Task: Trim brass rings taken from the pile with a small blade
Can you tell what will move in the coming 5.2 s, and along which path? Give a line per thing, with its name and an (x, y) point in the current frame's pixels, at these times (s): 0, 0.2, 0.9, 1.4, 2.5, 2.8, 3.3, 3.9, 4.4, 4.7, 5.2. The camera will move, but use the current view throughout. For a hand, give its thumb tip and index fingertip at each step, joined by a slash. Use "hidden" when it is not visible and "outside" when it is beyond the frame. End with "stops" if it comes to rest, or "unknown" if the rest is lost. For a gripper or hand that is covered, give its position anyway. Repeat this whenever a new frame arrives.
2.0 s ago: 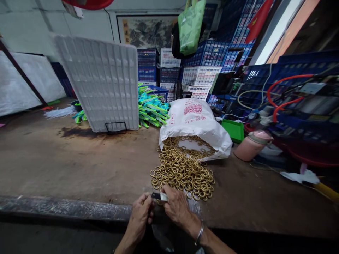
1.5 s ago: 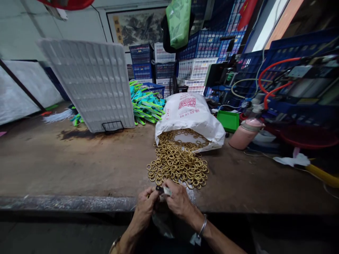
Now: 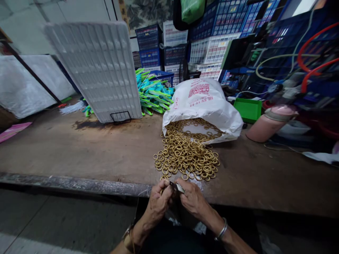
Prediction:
small blade with white-wrapped handle: (177, 187) (178, 188) (166, 182) (165, 178) (184, 177) (185, 175) (184, 181) (181, 180) (172, 183) (182, 181) (180, 180)
brass ring: (164, 179) (164, 179) (164, 179) (163, 181) (178, 184) (178, 184) (174, 184) (162, 186) (147, 187) hidden hidden
right hand: (184, 195)/(177, 193) (186, 195)/(178, 192) (171, 186)/(166, 179) (169, 181)/(167, 177) (176, 176)/(177, 184) (177, 178)/(178, 181) (180, 182)/(179, 185) (187, 186)/(182, 184) (179, 187)/(175, 182) (176, 179)/(177, 181) (174, 181)/(177, 186)

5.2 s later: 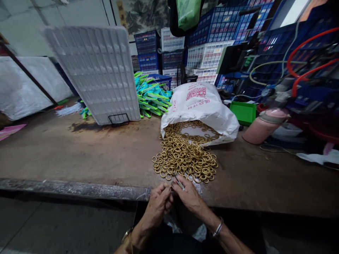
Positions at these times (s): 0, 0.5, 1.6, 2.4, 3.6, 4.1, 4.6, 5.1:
small blade with white-wrapped handle: (179, 183) (177, 187) (166, 180) (185, 176) (176, 186) (173, 188) (172, 175) (177, 177)
brass ring: (171, 186) (170, 187) (156, 187) hidden hidden hidden (155, 198) hidden
brass ring: hidden hidden hidden (171, 182) (169, 186) (168, 188) (160, 190) hidden
left hand: (170, 186)/(171, 196) (167, 185)/(167, 192) (156, 183)/(160, 188) (166, 180)/(167, 183) (166, 182)/(168, 192) (167, 186)/(167, 197) (159, 182)/(162, 186) (163, 179)/(164, 181)
right hand: (173, 183)/(176, 189) (178, 191)/(176, 194) (173, 187)/(168, 177) (174, 180)/(177, 184) (177, 190)/(175, 192) (180, 196)/(173, 191) (179, 180)/(176, 175) (182, 180)/(176, 178)

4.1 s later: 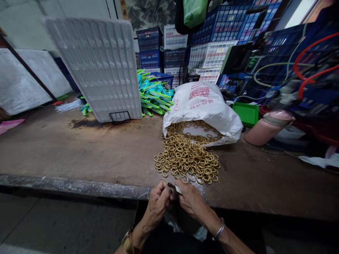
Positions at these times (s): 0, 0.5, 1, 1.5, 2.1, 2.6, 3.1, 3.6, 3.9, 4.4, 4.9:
small blade with white-wrapped handle: (175, 188) (174, 175) (180, 177) (183, 174) (182, 180) (181, 184) (176, 187) (183, 177) (183, 178) (179, 185) (184, 178)
brass ring: (172, 188) (164, 190) hidden hidden hidden hidden hidden (163, 201) (162, 200) hidden hidden
brass ring: hidden hidden (177, 179) (173, 181) (173, 184) (173, 185) (171, 190) (167, 192) (163, 197) hidden hidden
left hand: (170, 186)/(170, 197) (163, 182)/(166, 186) (166, 178)/(166, 180) (172, 178)/(171, 183) (173, 182)/(173, 190) (170, 182)/(170, 191) (170, 185)/(171, 196) (164, 186)/(168, 189) (163, 186)/(166, 192) (174, 184)/(173, 191) (175, 186)/(176, 192)
right hand: (182, 196)/(175, 191) (182, 180)/(178, 174) (185, 180)/(179, 178) (175, 174)/(176, 182) (174, 181)/(177, 185) (180, 186)/(177, 189) (185, 197)/(177, 189) (189, 180)/(188, 178) (190, 181)/(188, 179) (179, 187)/(177, 187) (177, 180)/(179, 189)

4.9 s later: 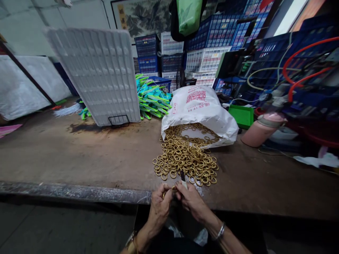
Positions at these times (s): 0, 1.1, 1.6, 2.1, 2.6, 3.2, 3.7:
small blade with white-wrapped handle: (183, 181) (176, 191) (175, 191) (172, 175) (180, 171) (186, 173) (181, 179)
brass ring: hidden hidden hidden (161, 211) (159, 201) hidden hidden
brass ring: hidden hidden hidden (161, 208) (160, 198) hidden hidden
brass ring: hidden hidden hidden (162, 205) (160, 196) hidden hidden
brass ring: hidden hidden hidden (162, 201) (161, 194) hidden hidden
brass ring: (174, 188) (171, 193) (171, 192) (166, 196) (162, 191) hidden hidden
left hand: (174, 189)/(175, 194) (171, 187)/(170, 193) (171, 189)/(169, 199) (164, 187)/(167, 193) (164, 182)/(165, 188) (173, 187)/(180, 183) (172, 185)/(174, 188)
right hand: (176, 183)/(178, 192) (183, 200)/(175, 194) (182, 200)/(175, 195) (181, 180)/(174, 173) (180, 172)/(178, 174) (180, 185)/(180, 184) (174, 180)/(177, 185)

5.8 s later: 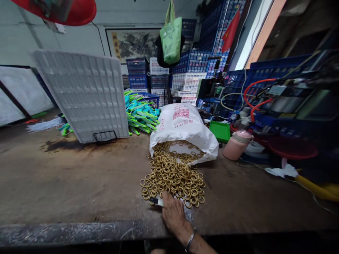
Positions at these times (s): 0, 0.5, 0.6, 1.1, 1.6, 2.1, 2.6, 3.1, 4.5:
small blade with white-wrapped handle: (158, 202) (179, 203) (179, 205) (177, 212) (176, 210) (168, 213) (152, 199) (167, 205) (162, 222)
brass ring: hidden (169, 209) (169, 213) (169, 221) (167, 218) (165, 229) (144, 231) hidden hidden
brass ring: hidden hidden hidden hidden hidden hidden hidden (160, 217) (155, 228)
right hand: (169, 204)/(162, 200) (171, 207)/(175, 212) (171, 210)/(175, 216) (170, 214)/(173, 226) (171, 213)/(172, 221) (175, 222)/(170, 220) (156, 203)/(156, 197) (161, 216)/(163, 219) (171, 228)/(164, 227)

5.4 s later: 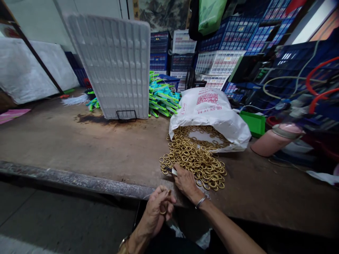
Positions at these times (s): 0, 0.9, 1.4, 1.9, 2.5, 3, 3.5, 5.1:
small blade with white-wrapped handle: (172, 171) (193, 175) (193, 177) (191, 179) (189, 182) (182, 186) (172, 172) (188, 181)
brass ring: (163, 209) hidden hidden hidden hidden hidden (165, 201) hidden
brass ring: hidden (183, 179) (184, 186) (183, 183) (182, 182) (180, 186) (172, 186) hidden
left hand: (167, 189)/(169, 194) (176, 177)/(174, 175) (182, 186)/(185, 187) (184, 184)/(182, 190) (179, 181)/(178, 188) (181, 183)/(177, 189) (168, 182)/(170, 189) (181, 189)/(180, 192)
right hand: (178, 176)/(174, 171) (185, 177)/(186, 182) (185, 182)/(188, 187) (184, 177)/(185, 184) (187, 185)/(183, 185) (191, 197)/(182, 189) (178, 178)/(175, 172) (180, 182)/(181, 189)

